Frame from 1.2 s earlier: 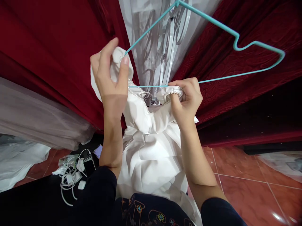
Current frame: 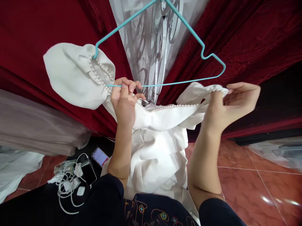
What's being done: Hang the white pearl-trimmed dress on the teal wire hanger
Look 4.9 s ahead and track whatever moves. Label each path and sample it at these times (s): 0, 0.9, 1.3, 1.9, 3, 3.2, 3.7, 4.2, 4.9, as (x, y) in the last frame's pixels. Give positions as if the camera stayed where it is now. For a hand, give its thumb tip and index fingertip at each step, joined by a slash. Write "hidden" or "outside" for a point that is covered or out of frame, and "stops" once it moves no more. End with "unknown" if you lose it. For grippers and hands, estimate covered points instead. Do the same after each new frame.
white pearl-trimmed dress: (155, 146) (156, 144) (153, 145) (156, 144) (150, 142) (149, 143) (147, 140) (148, 140) (148, 144)
teal wire hanger: (158, 51) (156, 55) (155, 54) (157, 55) (165, 53) (164, 52) (164, 53) (164, 52) (161, 52)
left hand: (128, 79)/(129, 86) (129, 81)/(128, 90) (130, 79)/(129, 88) (134, 81)/(132, 88) (117, 99)/(106, 89) (111, 107)/(103, 96) (81, 82)/(70, 66) (74, 87)/(74, 81) (107, 92)/(106, 91)
right hand: (216, 93)/(223, 92) (212, 34)/(224, 38) (198, 90)/(187, 95) (168, 95)/(162, 86) (166, 92)/(168, 88) (169, 90)/(171, 86) (174, 84)/(171, 88) (174, 83)/(170, 88) (172, 83)/(167, 88)

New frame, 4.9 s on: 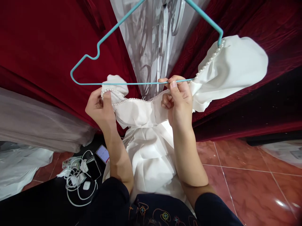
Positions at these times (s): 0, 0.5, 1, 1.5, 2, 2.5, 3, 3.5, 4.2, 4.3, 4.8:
white pearl-trimmed dress: (149, 143) (150, 143) (157, 144) (156, 142) (157, 150) (153, 150) (151, 145) (152, 145) (153, 145) (154, 145) (158, 145)
teal wire hanger: (161, 45) (160, 42) (153, 43) (150, 45) (160, 45) (174, 45) (171, 45) (165, 46) (170, 46) (170, 44) (166, 45)
left hand: (106, 90)/(105, 89) (109, 80)/(117, 73) (108, 86)/(113, 79) (105, 85)/(110, 78) (113, 86)/(120, 81) (89, 97)/(79, 83) (67, 63)/(77, 38) (65, 55)/(67, 21) (92, 52)/(96, 41) (120, 72)/(130, 71) (136, 74)/(142, 80)
right hand: (173, 79)/(169, 85) (172, 81)/(166, 81) (194, 69)/(231, 33) (253, 60)/(248, 64) (193, 86)/(184, 74) (188, 81)/(179, 81) (185, 83)/(176, 81) (180, 84)/(171, 83) (181, 82)/(173, 81) (180, 83)/(172, 82) (184, 90)/(179, 79)

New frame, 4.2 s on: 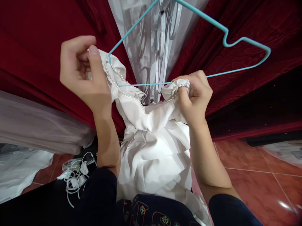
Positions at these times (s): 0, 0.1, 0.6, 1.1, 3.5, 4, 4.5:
white pearl-trimmed dress: (153, 146) (154, 146) (158, 146) (159, 142) hidden hidden (157, 143)
teal wire hanger: (169, 49) (169, 47) (165, 48) (151, 47) (147, 51) stops
left hand: (93, 56)/(97, 46) (120, 75)/(129, 74) (135, 77)/(142, 82) (131, 77)/(132, 85) (121, 72)/(125, 81) (123, 73)/(126, 82) (124, 75)/(126, 82)
right hand: (180, 84)/(172, 83) (179, 84)/(171, 83) (183, 92)/(178, 81) (284, 66)/(271, 85) unknown

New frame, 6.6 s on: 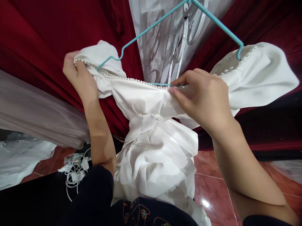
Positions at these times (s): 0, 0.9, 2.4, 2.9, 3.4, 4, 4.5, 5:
white pearl-trimmed dress: (153, 139) (163, 144) (160, 151) (157, 145) (159, 146) (163, 146) (161, 142) (161, 141)
teal wire hanger: (182, 51) (173, 50) (195, 52) (193, 52) (196, 51) (197, 50) (179, 51) (177, 52)
left hand: (80, 67)/(84, 57) (130, 76)/(135, 82) (127, 97)/(131, 95) (92, 48)/(98, 36) (127, 33)/(120, 14) (145, 77)/(150, 80) (140, 76)/(138, 81) (137, 75)/(135, 80)
right hand: (172, 92)/(173, 88) (206, 72)/(234, 42) (200, 89)/(195, 87) (198, 91)/(192, 88) (200, 88)/(193, 88) (205, 92)/(197, 86) outside (256, 29)/(281, 22)

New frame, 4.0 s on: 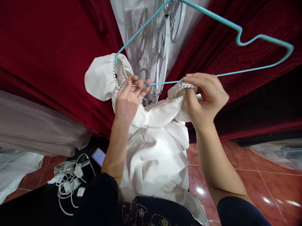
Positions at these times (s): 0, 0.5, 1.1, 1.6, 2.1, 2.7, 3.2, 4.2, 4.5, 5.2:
white pearl-trimmed dress: (155, 144) (154, 140) (153, 139) (152, 140) (155, 140) (149, 139) (150, 137) (152, 143) (151, 142) (153, 150)
teal wire hanger: (178, 49) (162, 50) (160, 51) (160, 52) (165, 50) (165, 49) (159, 49) (156, 52) (155, 51) (171, 50)
left hand: (131, 77)/(137, 80) (125, 76)/(125, 81) (123, 75)/(122, 81) (123, 77)/(122, 82) (120, 88)/(129, 88) (104, 67)/(100, 50) (92, 83)/(95, 82) (130, 88)/(139, 84) (126, 85)/(136, 83) (132, 90)/(144, 84)
right hand: (189, 89)/(182, 84) (267, 67)/(272, 72) (228, 29)/(247, 23) (165, 98)/(159, 89) (165, 86)/(162, 87) (163, 84)/(161, 84) (161, 83)/(163, 87) (200, 66)/(211, 43) (226, 50)/(219, 48) (200, 86)/(190, 73)

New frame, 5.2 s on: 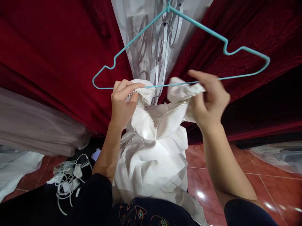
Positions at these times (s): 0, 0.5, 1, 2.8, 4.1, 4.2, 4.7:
white pearl-trimmed dress: (152, 149) (151, 150) (150, 145) (151, 144) (148, 140) (148, 138) (153, 143)
teal wire hanger: (170, 55) (171, 57) (170, 59) (158, 58) (163, 57) (164, 56) (160, 56)
left hand: (133, 92)/(144, 87) (105, 105)/(102, 99) (82, 46)/(84, 17) (144, 91)/(156, 92) (85, 58)/(95, 55) (70, 62)/(80, 62) (131, 95)/(136, 92)
right hand: (196, 89)/(187, 77) (181, 86)/(177, 88) (179, 90)/(175, 88) (244, 19)/(236, 28) (165, 95)/(158, 89) (163, 96)/(157, 89) (162, 96)/(155, 88)

